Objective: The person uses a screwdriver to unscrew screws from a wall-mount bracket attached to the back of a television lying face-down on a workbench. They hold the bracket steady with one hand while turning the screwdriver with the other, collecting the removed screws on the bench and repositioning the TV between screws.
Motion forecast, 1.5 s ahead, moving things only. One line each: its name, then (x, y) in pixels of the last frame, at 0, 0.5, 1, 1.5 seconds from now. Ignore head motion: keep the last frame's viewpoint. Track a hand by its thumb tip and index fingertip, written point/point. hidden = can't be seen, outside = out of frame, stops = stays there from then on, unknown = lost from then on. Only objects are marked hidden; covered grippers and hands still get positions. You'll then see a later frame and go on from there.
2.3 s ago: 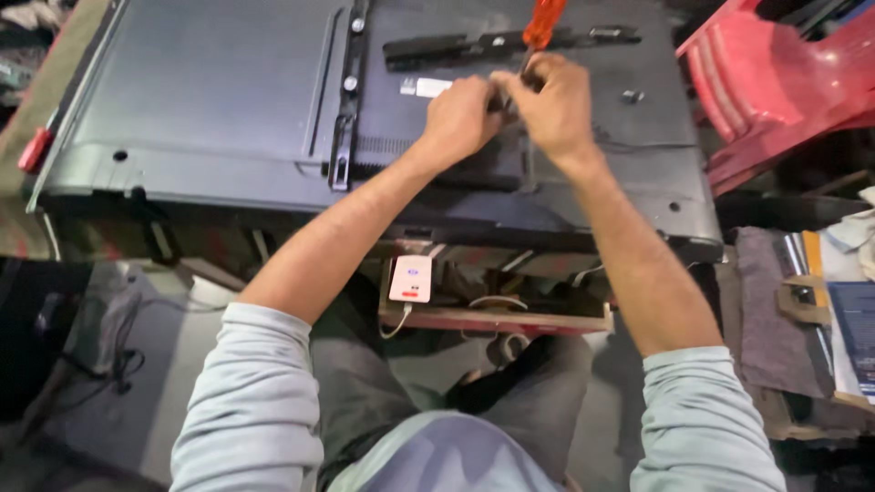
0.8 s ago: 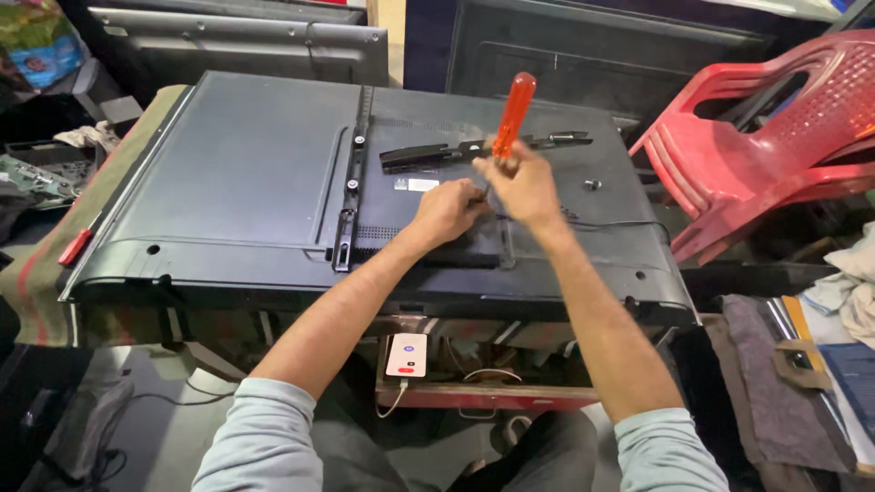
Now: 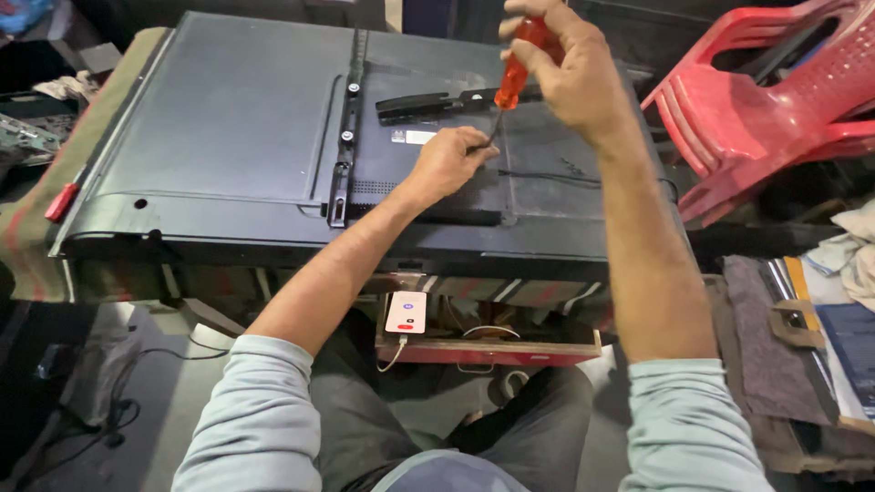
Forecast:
left hand: (494, 153)/(488, 148) (497, 155)/(492, 153) (503, 147)/(495, 141) (505, 139)/(493, 141)
right hand: (508, 50)/(504, 10) (521, 31)/(543, 36) (527, 22)/(539, 37) unknown

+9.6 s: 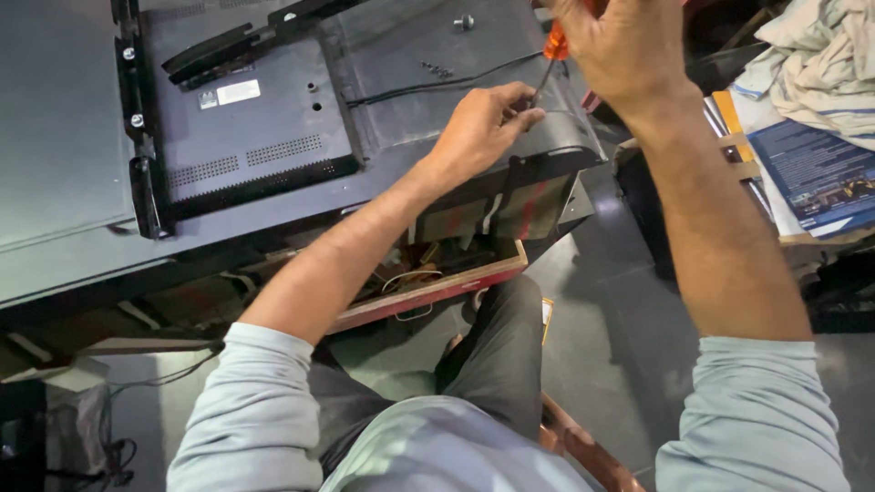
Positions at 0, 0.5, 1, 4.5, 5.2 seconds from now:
left hand: (540, 113)/(532, 99) (540, 108)/(530, 107) (523, 99)/(520, 97) (488, 65)/(497, 63) (477, 60)/(492, 69)

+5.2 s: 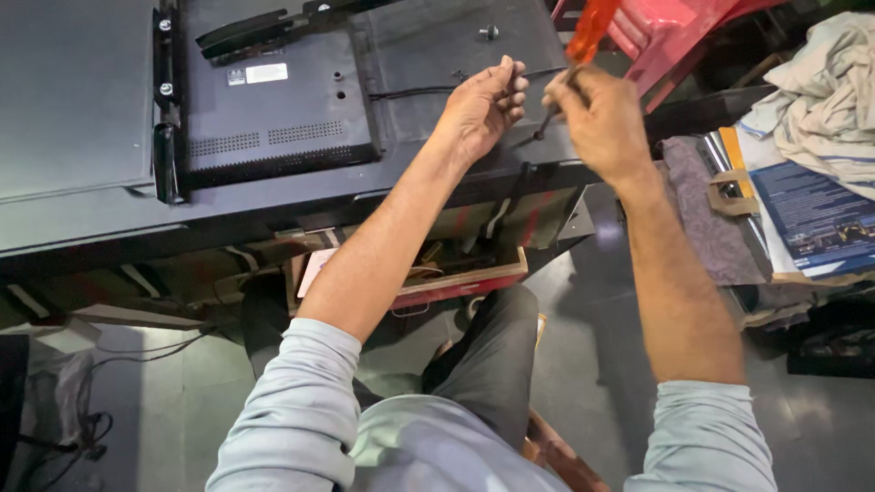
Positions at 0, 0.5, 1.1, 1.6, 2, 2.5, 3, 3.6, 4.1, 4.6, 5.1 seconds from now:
orange-handled screwdriver: (582, 49) (610, 14) (622, 16) (706, 83) (705, 101) (703, 115) (693, 118) (672, 114) (673, 121) (667, 118) (658, 136)
left hand: (504, 60)/(516, 71) (507, 59)/(519, 74) (508, 57)/(519, 75) (525, 69)/(540, 76) (529, 98)/(542, 73) (534, 107)/(549, 78) (529, 100)/(542, 79) (528, 75)/(534, 81) (530, 74)/(534, 86) (527, 92)/(534, 90) (507, 110)/(511, 114)
right hand: (555, 82)/(555, 88) (587, 16)/(582, 22) (571, 21)/(565, 33) (677, 96)/(676, 99) (669, 122)/(671, 126) (672, 133)/(674, 138) (662, 140)/(664, 132) (642, 131)/(649, 140) (637, 133)/(629, 137) (631, 141)/(630, 145) (623, 149)/(623, 146)

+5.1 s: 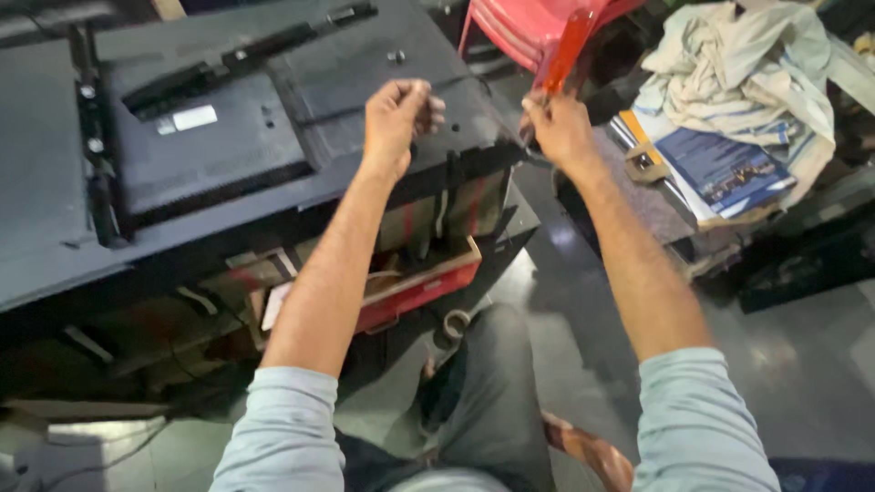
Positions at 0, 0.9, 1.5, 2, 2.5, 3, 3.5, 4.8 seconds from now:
orange-handled screwdriver: (551, 85) (545, 20) (489, 21) (475, 21) (493, 68) (467, 106) stops
left hand: (421, 85)/(427, 90) (404, 68)/(420, 86) (389, 63)/(408, 86) (388, 62)/(409, 85) (402, 79)/(420, 93) (389, 94)/(403, 106) (386, 93)/(402, 102) (446, 103)/(435, 85)
right hand: (527, 102)/(527, 101) (483, 35)/(480, 39) (432, 37)/(431, 44) (419, 41)/(420, 48) (456, 101)/(464, 109) (437, 137)/(447, 141) (434, 140)/(446, 142) (446, 132)/(453, 138)

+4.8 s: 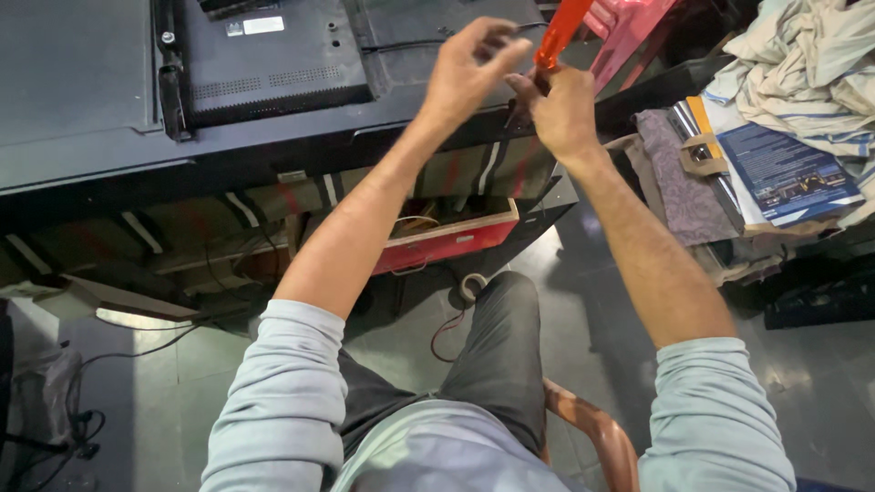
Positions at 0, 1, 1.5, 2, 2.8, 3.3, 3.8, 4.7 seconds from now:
orange-handled screwdriver: (547, 60) (546, 49) (548, 48) (550, 39) (542, 27) (537, 29) outside outside
bunch of small black screws: hidden hidden (444, 22) (450, 12) hidden hidden hidden outside
left hand: (525, 45)/(517, 24) outside (436, 4)/outside (440, 12)/(451, 9) outside unknown
right hand: (517, 78)/(523, 87) (519, 76)/(525, 82) (516, 72)/(515, 76) (515, 58)/(517, 66) (515, 53)/(512, 58) (507, 53)/(502, 65) outside/(448, 7) outside

